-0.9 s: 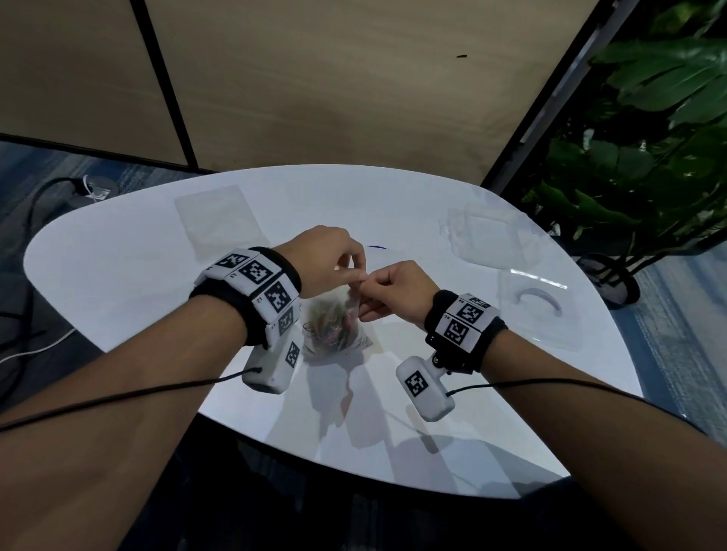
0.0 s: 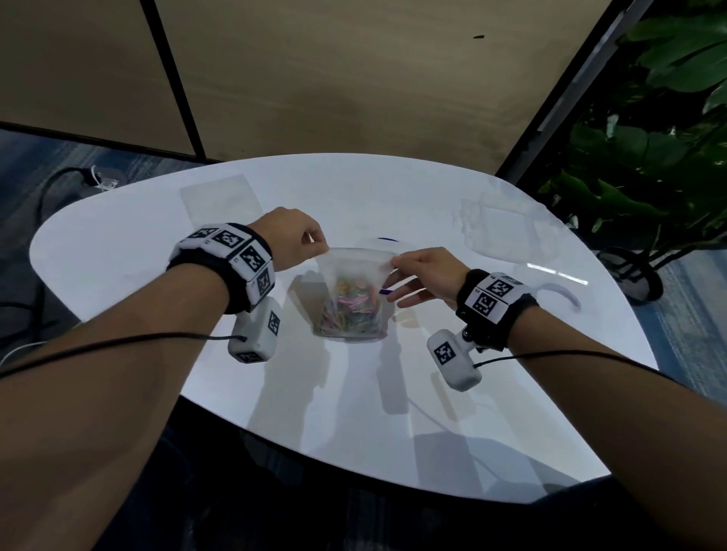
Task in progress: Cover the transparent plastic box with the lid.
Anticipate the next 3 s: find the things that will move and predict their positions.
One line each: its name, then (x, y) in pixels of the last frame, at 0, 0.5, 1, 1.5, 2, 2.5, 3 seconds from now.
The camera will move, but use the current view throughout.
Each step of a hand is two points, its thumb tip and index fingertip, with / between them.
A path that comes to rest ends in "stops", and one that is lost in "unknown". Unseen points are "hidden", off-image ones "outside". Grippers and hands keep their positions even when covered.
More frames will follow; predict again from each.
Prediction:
clear bag of colorful paper clips: (352, 295) (353, 276) stops
empty clear plastic bag: (220, 204) (220, 204) (316, 185) (495, 295) (455, 310) (440, 306) hidden
transparent plastic box: (502, 231) (502, 231) (460, 270) (432, 314) stops
transparent lid with curved handle: (556, 302) (556, 302) (556, 302) (570, 326) (560, 321) (495, 246) (449, 300)
left hand: (325, 241)/(320, 242) (242, 260)/(234, 249) (296, 191)/(290, 191) (474, 307)/(466, 307) (433, 301)/(448, 280) (389, 284)/(393, 244) (409, 299)/(392, 280)
right hand: (393, 264)/(386, 275) (488, 271)/(487, 260) (430, 303)/(422, 308) (566, 300)/(553, 302) (545, 329)/(592, 312) (525, 264)/(527, 266) (471, 318)/(492, 330)

